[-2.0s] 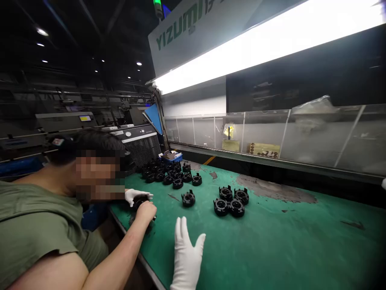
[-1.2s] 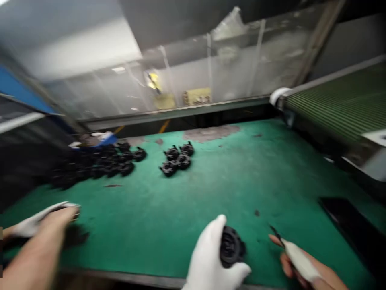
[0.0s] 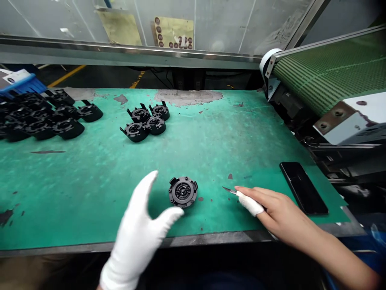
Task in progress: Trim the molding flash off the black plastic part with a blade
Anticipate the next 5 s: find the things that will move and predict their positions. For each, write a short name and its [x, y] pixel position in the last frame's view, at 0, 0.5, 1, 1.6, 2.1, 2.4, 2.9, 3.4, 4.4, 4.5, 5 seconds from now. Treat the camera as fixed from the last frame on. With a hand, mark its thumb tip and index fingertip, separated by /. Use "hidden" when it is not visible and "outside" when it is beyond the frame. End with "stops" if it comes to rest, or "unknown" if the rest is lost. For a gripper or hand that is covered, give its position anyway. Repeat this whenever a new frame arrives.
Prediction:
round black plastic part: [183, 192] [192, 209] [193, 213] [170, 218] [174, 219] [172, 214] [177, 215] [179, 214] [179, 214] [179, 215] [183, 212]
slim metal trimming knife: [235, 193] [221, 212] [246, 173] [201, 218] [222, 175] [208, 205] [198, 215] [198, 214] [200, 213] [200, 213] [211, 204]
left hand: [178, 200]/[156, 170] [198, 223]/[186, 188] [194, 225]/[188, 187] [181, 230]/[163, 193] [178, 237]/[173, 192] [168, 225]/[166, 188] [192, 225]/[172, 190] [195, 224]/[173, 193] [194, 222]/[174, 194] [195, 222]/[174, 194] [196, 235]/[182, 186]
right hand: [255, 205]/[235, 191] [246, 219]/[220, 206] [262, 185]/[245, 174] [225, 224]/[201, 211] [236, 183]/[221, 174] [221, 212]/[206, 204] [221, 227]/[199, 211] [224, 225]/[200, 208] [226, 232]/[203, 206] [226, 230]/[203, 205] [224, 214]/[209, 209]

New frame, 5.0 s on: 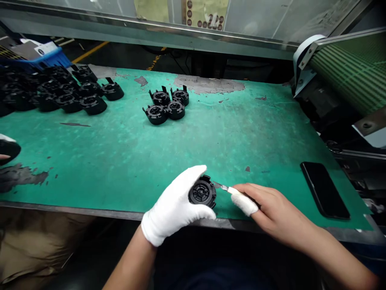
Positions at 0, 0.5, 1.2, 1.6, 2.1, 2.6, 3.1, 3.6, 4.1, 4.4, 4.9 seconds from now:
slim metal trimming knife: [229, 189] [214, 195] [215, 195] [214, 194] [222, 192] [220, 199] [216, 202] [219, 198] [221, 191] [218, 185] [217, 184]
left hand: [214, 216]/[202, 169] [218, 201]/[194, 173] [219, 202]/[196, 173] [219, 203]/[196, 174] [219, 206]/[197, 175] [222, 207]/[199, 175] stops
right hand: [243, 200]/[228, 194] [229, 200]/[215, 196] [234, 200]/[218, 195] [237, 198]/[222, 193] [239, 203]/[222, 200] [237, 213]/[226, 215] [236, 216]/[223, 215] [244, 210]/[231, 213] [236, 194]/[224, 192] [232, 188]/[220, 184] [230, 184]/[220, 183]

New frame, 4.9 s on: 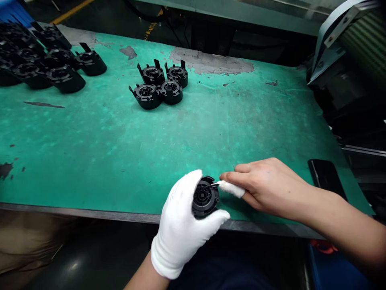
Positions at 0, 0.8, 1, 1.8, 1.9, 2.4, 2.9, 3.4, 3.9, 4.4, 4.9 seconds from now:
round black plastic part: [204, 197] [205, 196] [204, 197] [214, 198] [214, 197] [214, 197] [214, 198] [212, 194] [222, 196] [221, 197] [222, 201]
slim metal trimming knife: [218, 184] [226, 197] [222, 201] [235, 189] [234, 193] [234, 204] [232, 207] [230, 172] [243, 198] [242, 205] [244, 208]
left hand: [222, 210]/[201, 176] [222, 211]/[200, 175] [222, 210]/[200, 176] [226, 235]/[193, 198] [226, 222]/[192, 181] [229, 214]/[206, 175] [229, 214]/[205, 176] [229, 242]/[203, 207] [230, 218]/[215, 167] [234, 220]/[219, 177] [235, 219]/[219, 181]
right hand: [234, 185]/[222, 183] [251, 213]/[226, 200] [249, 218]/[223, 200] [250, 200]/[229, 187] [253, 204]/[233, 193] [261, 220]/[234, 202] [255, 225]/[231, 206] [234, 190]/[220, 175] [262, 214]/[243, 197] [266, 227]/[242, 202] [268, 232]/[244, 206]

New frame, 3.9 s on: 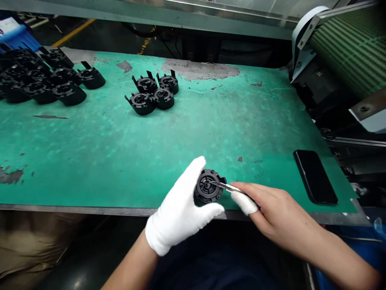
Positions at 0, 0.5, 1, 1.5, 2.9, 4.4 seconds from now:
round black plastic part: [209, 186] [209, 188] [210, 190] [210, 191] [210, 195] [205, 195]
slim metal trimming knife: [229, 188] [230, 195] [231, 197] [226, 209] [224, 196] [225, 201]
left hand: [217, 205]/[202, 161] [221, 207]/[207, 169] [222, 207]/[206, 173] [225, 204]/[204, 174] [225, 207]/[206, 182] [224, 202]/[202, 183]
right hand: [246, 200]/[230, 187] [251, 212]/[230, 193] [253, 216]/[232, 196] [246, 227]/[225, 209] [244, 203]/[227, 190] [249, 213]/[231, 196]

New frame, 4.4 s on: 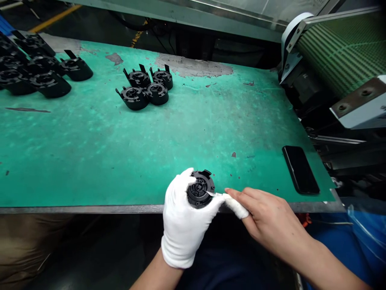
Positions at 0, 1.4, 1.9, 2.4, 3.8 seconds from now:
round black plastic part: [200, 189] [193, 181] [197, 189] stops
slim metal trimming knife: [220, 196] [214, 184] [221, 192] [215, 200] [211, 197]
left hand: [218, 196]/[197, 177] [199, 196]/[199, 164] [214, 202]/[192, 168] [214, 200]/[196, 172] [215, 202]/[195, 171]
right hand: [242, 205]/[225, 190] [234, 187]/[217, 179] [240, 204]/[224, 199] [235, 214]/[213, 202] [236, 213]/[210, 198]

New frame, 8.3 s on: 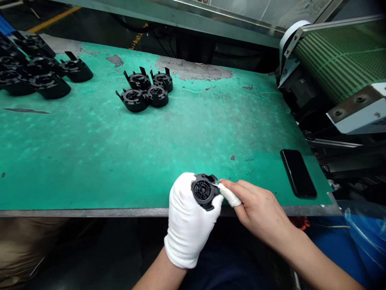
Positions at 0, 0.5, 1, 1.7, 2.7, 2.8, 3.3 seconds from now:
round black plastic part: [204, 191] [199, 191] [201, 191] [203, 192] [193, 187] stops
slim metal trimming knife: [220, 186] [220, 195] [217, 202] [216, 200] [205, 213] [205, 213] [198, 221]
left hand: [215, 195]/[200, 179] [207, 202]/[198, 173] [209, 201]/[200, 171] [217, 206]/[208, 173] [205, 194]/[186, 171] [205, 193]/[187, 171] [210, 196]/[184, 172]
right hand: [235, 195]/[221, 183] [241, 206]/[219, 193] [242, 212]/[217, 199] [240, 208]/[217, 201] [213, 242]/[205, 235] [212, 239]/[207, 235] [203, 227]/[195, 251]

